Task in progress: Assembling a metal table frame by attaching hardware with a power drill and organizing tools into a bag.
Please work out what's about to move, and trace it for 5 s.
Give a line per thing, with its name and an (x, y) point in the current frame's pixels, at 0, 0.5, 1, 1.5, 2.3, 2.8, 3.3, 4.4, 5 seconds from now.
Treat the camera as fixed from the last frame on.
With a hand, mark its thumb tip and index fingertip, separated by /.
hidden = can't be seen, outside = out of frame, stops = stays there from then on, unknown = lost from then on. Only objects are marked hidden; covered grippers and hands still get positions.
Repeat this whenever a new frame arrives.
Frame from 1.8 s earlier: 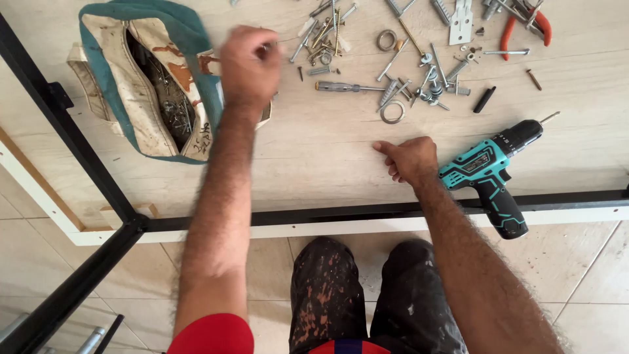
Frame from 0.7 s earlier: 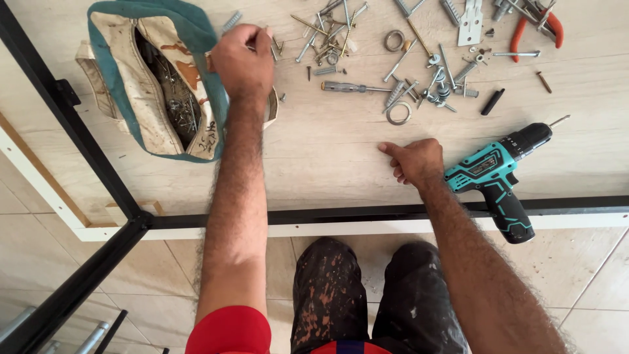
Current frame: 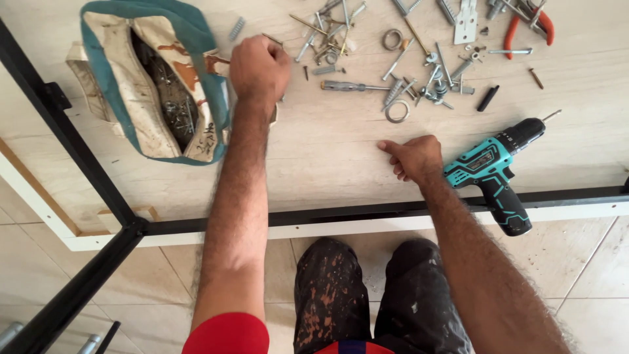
teal and beige canvas tool bag: (157, 83) (157, 83) (157, 83) (157, 83) (157, 83) (172, 89) (173, 96) (188, 104) (188, 104)
left hand: (285, 54)/(285, 55) (297, 92)/(297, 94) (330, 75)/(334, 67) (312, 26)/(310, 26) (287, 93)/(284, 85) (194, 141)/(178, 136) (212, 134)/(116, 76) (243, 150)/(241, 147) (173, 99)/(169, 100)

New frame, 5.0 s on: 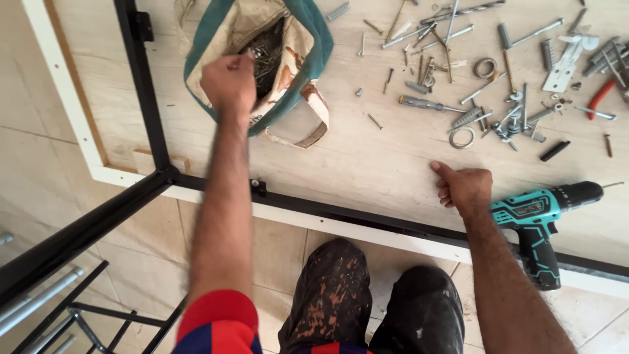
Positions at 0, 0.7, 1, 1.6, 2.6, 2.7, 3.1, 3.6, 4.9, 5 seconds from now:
small screw: hidden hidden hidden hidden hidden (482, 249) (626, 294) outside hidden hidden
left hand: (253, 57)/(248, 57) (281, 63)/(282, 62) (378, 113)/(378, 116) (381, 103)/(381, 103) (445, 239)/(445, 198) (479, 257)/(487, 217) (488, 184)/(471, 195) (485, 182)/(464, 191) (499, 180)/(475, 191) (510, 180)/(485, 191)
right hand: (432, 162)/(439, 186) (432, 159)/(440, 183) (433, 164)/(439, 183) (436, 161)/(442, 185) (453, 232)/(445, 223) (490, 255)/(480, 244) outside outside outside outside

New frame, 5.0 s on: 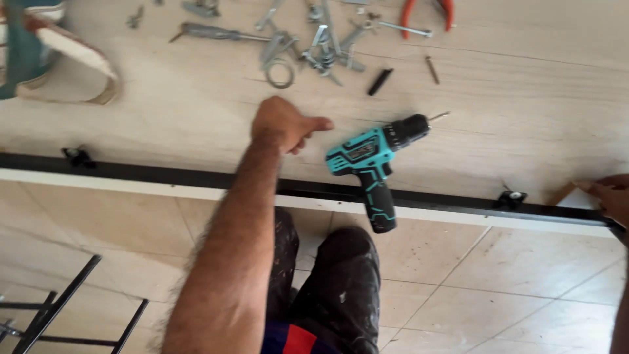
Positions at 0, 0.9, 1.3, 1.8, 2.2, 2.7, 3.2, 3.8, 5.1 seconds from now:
left hand: (334, 125)/(306, 140) (343, 132)/(317, 145) stops
right hand: (575, 180)/(592, 184) outside outside outside outside outside outside outside (369, 191)/(414, 166)

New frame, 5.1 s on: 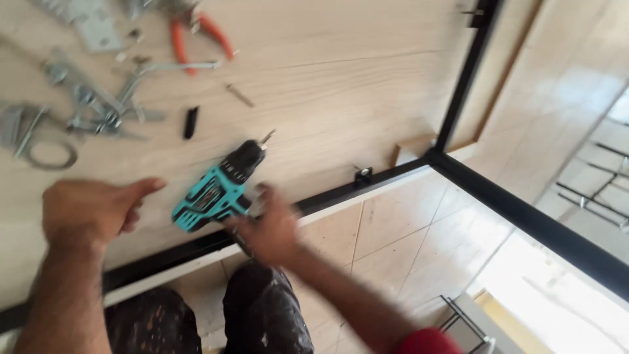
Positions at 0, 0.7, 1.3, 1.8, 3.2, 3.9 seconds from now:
teal and black cordless drill: (220, 195) (543, 70) (580, 27) (572, 26) (437, 102) (415, 98)
left hand: (169, 181)/(141, 215) (166, 180)/(141, 211) (168, 181)/(141, 213) (168, 181)/(142, 213) (166, 179)/(144, 209) (420, 39)/(404, 40)
right hand: (233, 226)/(268, 181) (489, 100)/(500, 92) (547, 51)/(544, 50) (542, 47)/(538, 48) (429, 109)/(416, 101) (400, 100)/(389, 104)

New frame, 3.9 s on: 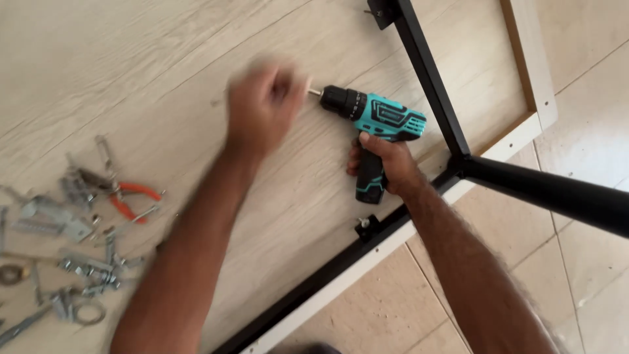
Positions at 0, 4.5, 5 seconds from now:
left hand: (304, 87)/(286, 100) outside outside

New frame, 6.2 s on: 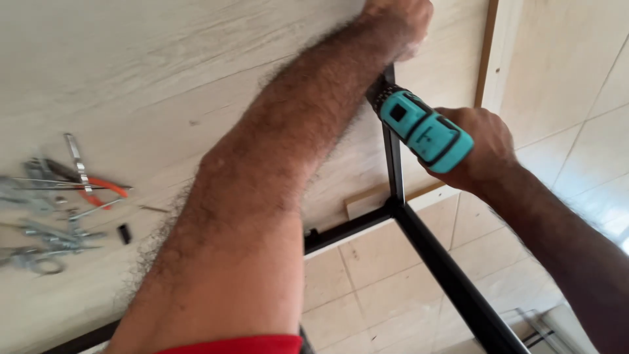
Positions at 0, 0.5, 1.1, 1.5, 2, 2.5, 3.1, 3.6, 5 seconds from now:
teal and black cordless drill: (418, 128) (415, 132) (409, 136) (433, 130) (372, 140) (327, 148) (232, 202) (236, 205) (238, 206)
left hand: (405, 49)/(402, 35) (424, 42)/(396, 33) (422, 43)/(415, 28) (431, 26)/(428, 16) (194, 244)/(178, 225) (192, 242)/(179, 223) (179, 234)/(174, 221) (74, 301)/(53, 301) outside
right hand: (431, 144)/(435, 145) (427, 140)/(439, 147) (428, 143)/(435, 139) (447, 156)/(453, 127) unknown

